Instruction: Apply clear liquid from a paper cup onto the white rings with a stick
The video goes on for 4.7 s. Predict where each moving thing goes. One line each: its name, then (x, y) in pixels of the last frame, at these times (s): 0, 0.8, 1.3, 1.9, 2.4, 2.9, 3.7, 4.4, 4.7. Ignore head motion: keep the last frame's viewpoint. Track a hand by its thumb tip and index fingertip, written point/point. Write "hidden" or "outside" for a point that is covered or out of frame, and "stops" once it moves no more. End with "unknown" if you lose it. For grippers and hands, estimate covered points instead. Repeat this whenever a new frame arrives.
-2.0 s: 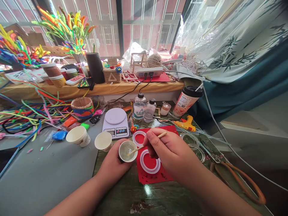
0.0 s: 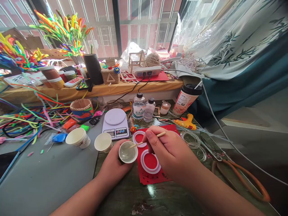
wooden stirring stick: (148, 140) (144, 147) (146, 141) (143, 147) (142, 147) (143, 145) (145, 140) (144, 143) (146, 144)
right hand: (144, 131)/(150, 150) (141, 133)/(148, 151) (144, 130)/(149, 148) (140, 134)/(145, 152) (139, 137)/(147, 155) (142, 134)/(148, 152) (143, 132)/(149, 150) (142, 132)/(146, 150) (142, 133)/(147, 152)

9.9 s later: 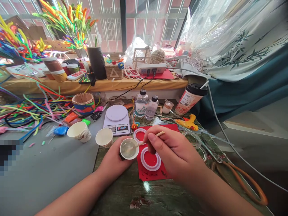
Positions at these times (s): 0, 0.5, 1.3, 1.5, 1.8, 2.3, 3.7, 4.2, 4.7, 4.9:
wooden stirring stick: (146, 141) (149, 137) (149, 137) (150, 137) (148, 140) (150, 136) (151, 137) (149, 142) (148, 137) (148, 136)
right hand: (149, 132)/(149, 147) (152, 130)/(151, 145) (152, 129)/(151, 145) (152, 129)/(151, 143) (151, 130)/(150, 144) (153, 128)/(149, 141) (153, 131)/(151, 145) (152, 131)/(151, 147) (151, 132)/(148, 146) (151, 131)/(147, 144)

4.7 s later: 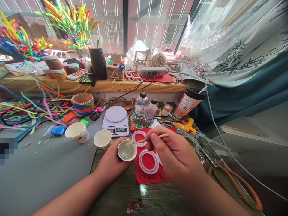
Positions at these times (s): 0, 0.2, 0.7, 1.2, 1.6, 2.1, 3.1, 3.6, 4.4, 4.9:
wooden stirring stick: (148, 140) (147, 138) (145, 143) (145, 146) (146, 144) (148, 143) (150, 139) (148, 138) (149, 140) (150, 138)

